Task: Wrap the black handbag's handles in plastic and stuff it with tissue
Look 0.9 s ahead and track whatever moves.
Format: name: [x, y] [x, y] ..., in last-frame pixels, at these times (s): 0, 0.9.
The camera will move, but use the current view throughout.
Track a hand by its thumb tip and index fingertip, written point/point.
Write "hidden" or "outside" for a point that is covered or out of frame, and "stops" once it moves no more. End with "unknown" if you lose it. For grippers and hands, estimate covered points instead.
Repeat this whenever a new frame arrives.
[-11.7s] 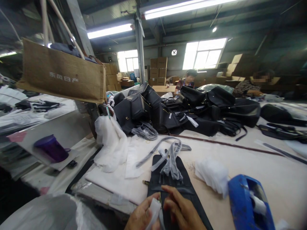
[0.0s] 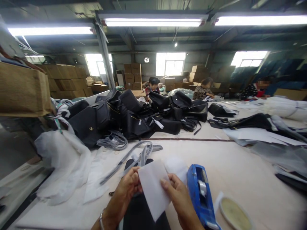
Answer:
black handbag: [139, 201] [134, 206]
white wrapping sheet: [155, 188] [151, 207]
left hand: [141, 175]/[145, 176] [154, 212]/[158, 209]
right hand: [161, 180]/[160, 181] [162, 212]/[158, 204]

